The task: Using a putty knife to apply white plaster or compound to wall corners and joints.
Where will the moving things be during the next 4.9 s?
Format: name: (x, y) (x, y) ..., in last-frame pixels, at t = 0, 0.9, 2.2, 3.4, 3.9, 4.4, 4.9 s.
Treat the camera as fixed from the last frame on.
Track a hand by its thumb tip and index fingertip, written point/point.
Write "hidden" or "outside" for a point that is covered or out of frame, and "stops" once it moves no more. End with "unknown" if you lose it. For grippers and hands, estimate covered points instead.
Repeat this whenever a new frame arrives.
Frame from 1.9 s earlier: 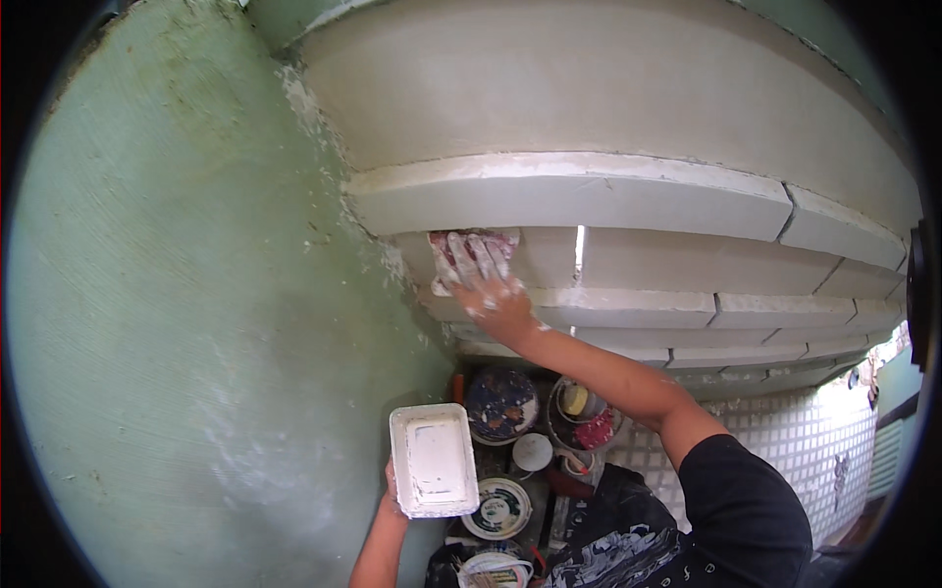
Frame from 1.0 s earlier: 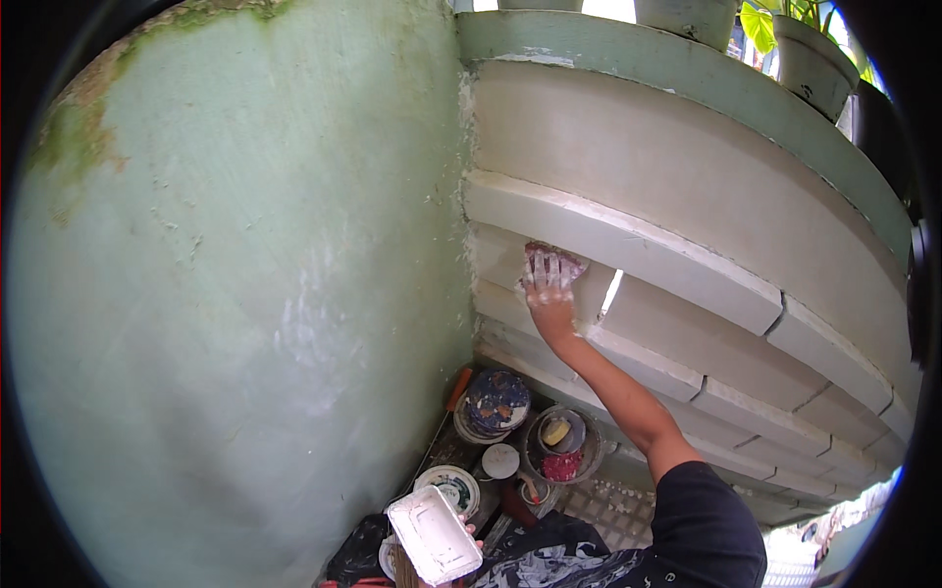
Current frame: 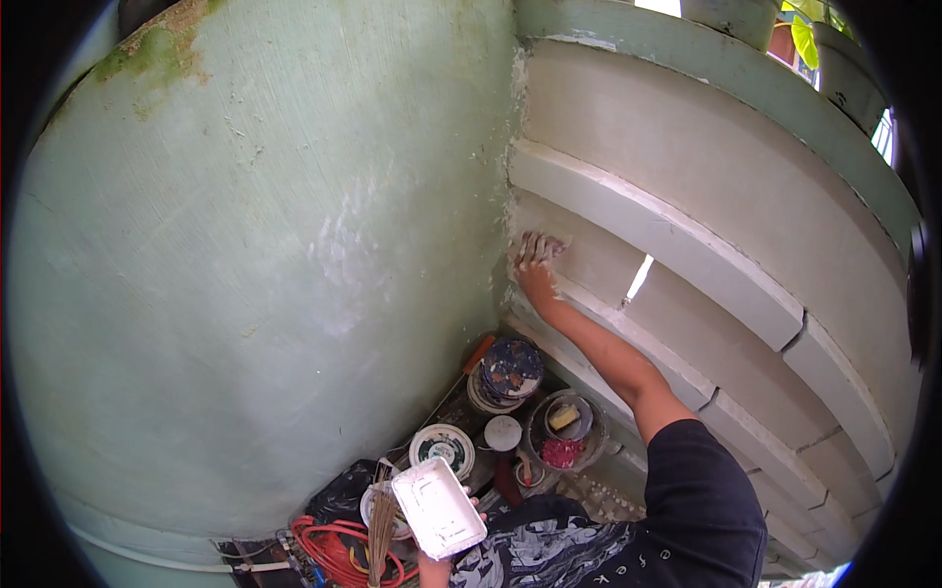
white rectangular plastic tub: (439, 507) (450, 442) (444, 457) (448, 463) (457, 472) stops
plaster-coated red putty scraper: (542, 248) (492, 426) (463, 431) (451, 454) (451, 452) (457, 455) (455, 460)
left hand: (414, 501)/(446, 484) (408, 453)/(439, 425) (420, 480)/(430, 448) (408, 476)/(428, 451) (412, 472)/(437, 455) (418, 478)/(439, 460) (417, 483)/(437, 465)
right hand: (524, 261)/(527, 239) (507, 431)/(493, 404) (479, 426)/(469, 394) (469, 456)/(458, 419) (459, 444)/(449, 423) (462, 448)/(453, 428) (456, 456)/(446, 443)

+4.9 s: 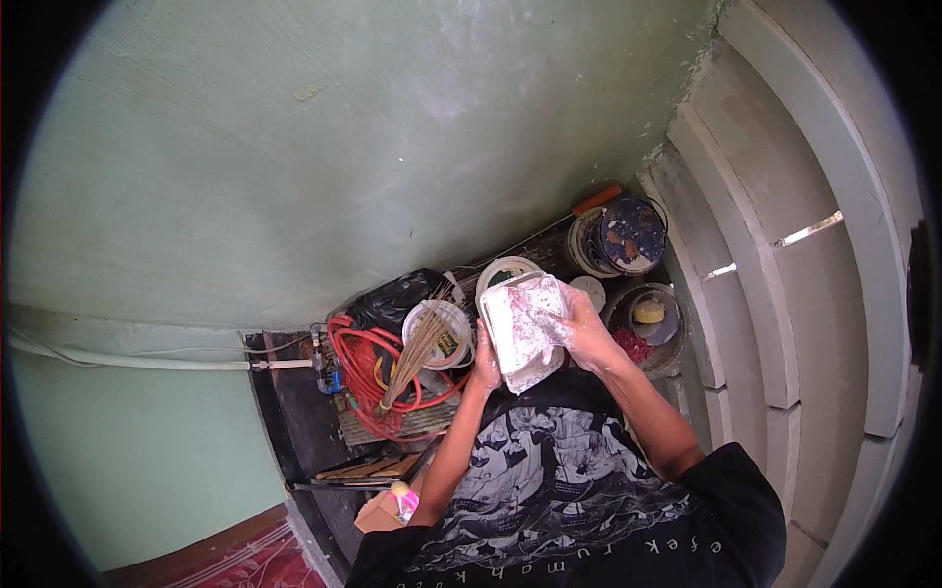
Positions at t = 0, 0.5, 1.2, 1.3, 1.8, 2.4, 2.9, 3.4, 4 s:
white rectangular plastic tub: (520, 334) (521, 336) (493, 307) (487, 306) (490, 308) (473, 358) (494, 385) (487, 403) (531, 391)
plaster-coated red putty scraper: (528, 319) (527, 314) (527, 313) (539, 314) (547, 320) (540, 369) (551, 395) (552, 411) (573, 401)
left hand: (474, 323)/(503, 308) (480, 321)/(514, 311) (447, 318)/(477, 285) (444, 323)/(467, 285) (453, 346)/(480, 293) (479, 355)/(480, 314) (441, 360)/(479, 331) (458, 400)/(469, 346) (486, 417)/(510, 368)
right hand: (531, 315)/(526, 294) (533, 315)/(529, 292) (550, 328)/(553, 279) (557, 321)/(558, 268) (569, 313)/(560, 272) (544, 362)/(532, 328) (554, 385)/(544, 364) (563, 405)/(566, 379) (590, 402)/(610, 359)

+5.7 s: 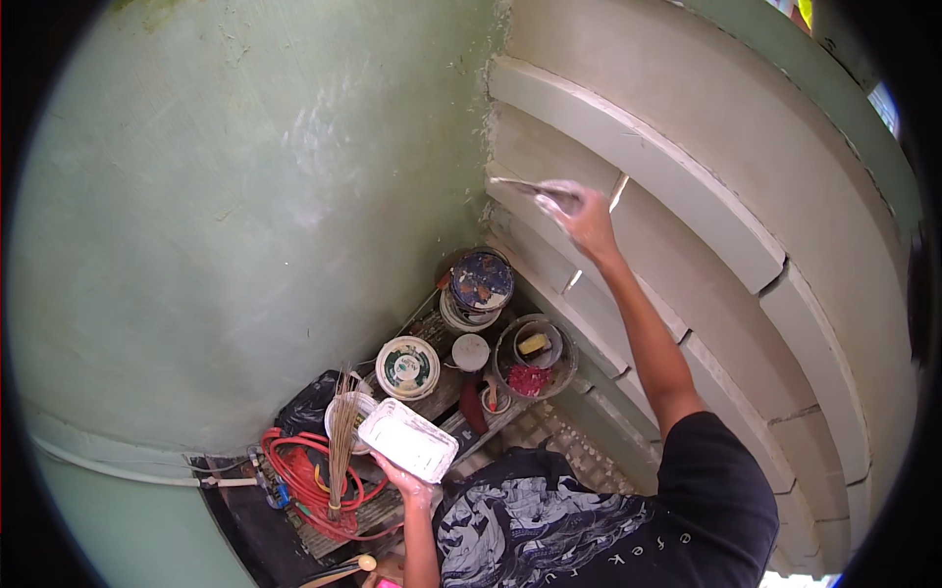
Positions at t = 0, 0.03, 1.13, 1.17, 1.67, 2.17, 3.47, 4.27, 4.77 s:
white rectangular plastic tub: (408, 440) (407, 441) (412, 457) (412, 457) (412, 458) hidden hidden (414, 452) (411, 454)
plaster-coated red putty scraper: (533, 188) (526, 182) (511, 157) (510, 157) (513, 156) (515, 131) (517, 160) (502, 121) (494, 122)
left hand: (368, 455)/(382, 427) (368, 456)/(381, 428) (379, 481)/(384, 452) stops
right hand: (548, 205)/(548, 194) (538, 193)/(540, 181) (501, 141)/(502, 139) (503, 141)/(503, 139) (510, 135)/(508, 131) (519, 139)/(515, 134) (509, 140)/(508, 136) (505, 132)/(504, 130) (496, 134)/(499, 134)

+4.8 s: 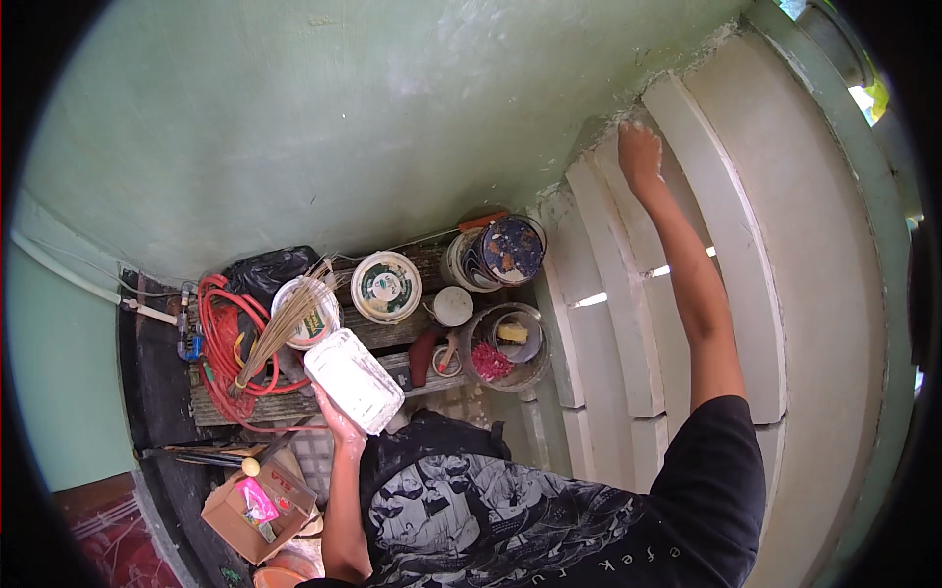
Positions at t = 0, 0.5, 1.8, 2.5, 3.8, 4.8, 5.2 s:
white rectangular plastic tub: (353, 381) (351, 381) (352, 381) (354, 379) hidden (356, 383) (364, 348)
plaster-coated red putty scraper: (627, 125) (620, 128) (626, 164) (627, 119) (633, 165) (633, 172) (621, 182)
right hand: (622, 136)/(623, 138) (617, 136)/(617, 137) (627, 153)/(634, 151) (619, 128)/(620, 125) (637, 157)/(639, 151) (636, 170)/(642, 159) (631, 194)/(643, 192)

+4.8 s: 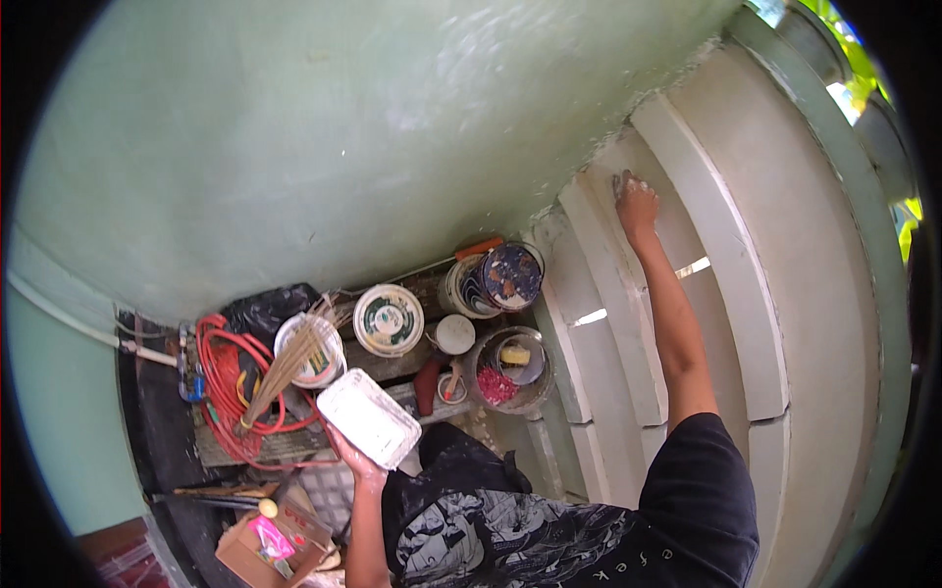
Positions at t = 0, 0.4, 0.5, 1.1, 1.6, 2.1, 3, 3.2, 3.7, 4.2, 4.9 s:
white rectangular plastic tub: (368, 419) (374, 385) (400, 369) (465, 388) (450, 379) (437, 361) (464, 385) (474, 399) (477, 415) (476, 411) (488, 418)
plaster-coated red putty scraper: (620, 188) (615, 205) (584, 250) (532, 407) (514, 407) (530, 439) (562, 427) (564, 408) (560, 401) (556, 414) (500, 422)
left hand: (326, 426)/(344, 399) (328, 395)/(351, 366) (346, 375)/(375, 353) (418, 366)/(460, 357) (408, 386)/(433, 355) (381, 371)/(408, 331) (418, 425)/(442, 369) (426, 421)/(443, 369) (431, 430)/(457, 390) (425, 400)/(458, 379) (446, 398)/(478, 384)
right hand: (622, 186)/(627, 175) (625, 216)/(636, 212) (605, 275)/(615, 268) (551, 446)/(543, 427) (510, 462)/(554, 406) (550, 452)/(565, 407) (587, 437)/(592, 404) (587, 420)/(598, 394) (580, 410)/(593, 383) (573, 429)/(599, 389) (503, 445)/(523, 402)

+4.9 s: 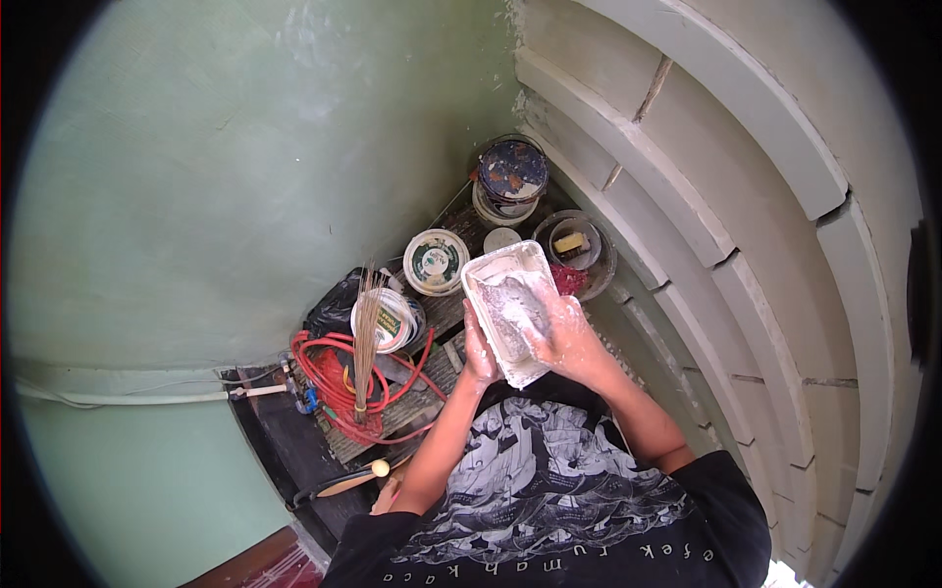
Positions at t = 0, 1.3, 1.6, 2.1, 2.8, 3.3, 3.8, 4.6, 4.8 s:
white rectangular plastic tub: (515, 312) (428, 383) (423, 394) (424, 384) (424, 386) (422, 391) (419, 389) (414, 381) (413, 378)
plaster-coated red putty scraper: (514, 310) (552, 22) (540, 55) (548, 42) (540, 53) (528, 70) (575, 74) (594, 95) (608, 104)
left hand: (460, 305)/(498, 282) (390, 403)/(400, 370) (391, 421)/(398, 388) (390, 409)/(399, 377) (391, 410)/(398, 380) (389, 415)/(395, 381) (387, 415)/(393, 381) (373, 400)/(385, 362) (372, 389)/(388, 352)
right hand: (527, 333)/(529, 282) (532, 56)/(531, 51) (526, 67)/(526, 65) (525, 61)/(527, 59) (526, 72)/(523, 67) (533, 87)/(527, 80) (557, 100)/(551, 90) (574, 126)/(572, 118) (595, 129)/(591, 124)

